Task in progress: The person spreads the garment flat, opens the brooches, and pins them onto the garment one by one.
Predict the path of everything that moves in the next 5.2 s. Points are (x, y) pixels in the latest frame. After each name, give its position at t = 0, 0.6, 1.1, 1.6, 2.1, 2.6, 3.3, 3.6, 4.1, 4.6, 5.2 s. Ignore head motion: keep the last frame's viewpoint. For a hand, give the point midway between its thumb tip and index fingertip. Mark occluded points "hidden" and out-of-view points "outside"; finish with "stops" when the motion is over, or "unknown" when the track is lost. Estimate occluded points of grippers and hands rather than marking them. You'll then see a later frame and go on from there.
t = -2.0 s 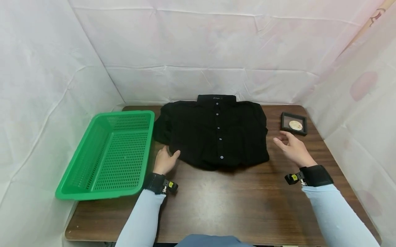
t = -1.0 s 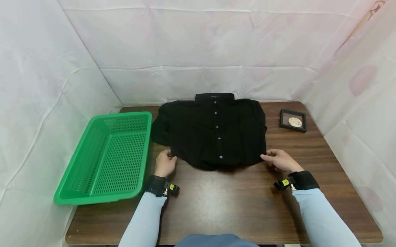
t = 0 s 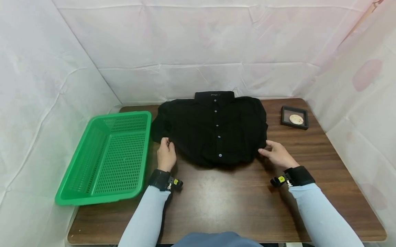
black button-up shirt: (217, 133) (216, 130) (216, 131) (217, 135) (217, 138) (217, 139) (217, 139) (217, 138) (216, 136) (216, 143) (217, 153)
left hand: (169, 142) (162, 126) (161, 124) (163, 141) (164, 154) (168, 164) (167, 169) (167, 157) (166, 134) (159, 136) (170, 170)
right hand: (259, 148) (261, 129) (264, 128) (272, 139) (271, 151) (271, 162) (271, 173) (272, 159) (275, 143) (273, 143) (270, 169)

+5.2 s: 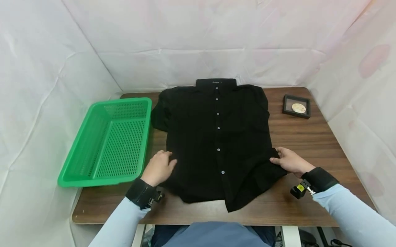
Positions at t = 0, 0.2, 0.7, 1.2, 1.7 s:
left hand: (171, 158) (172, 164) (168, 171) (173, 164) (210, 138)
right hand: (271, 158) (270, 161) (266, 174) (264, 171) (277, 150)

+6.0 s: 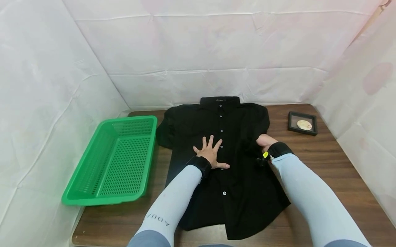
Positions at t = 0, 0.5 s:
right hand: (273, 150) (266, 140)

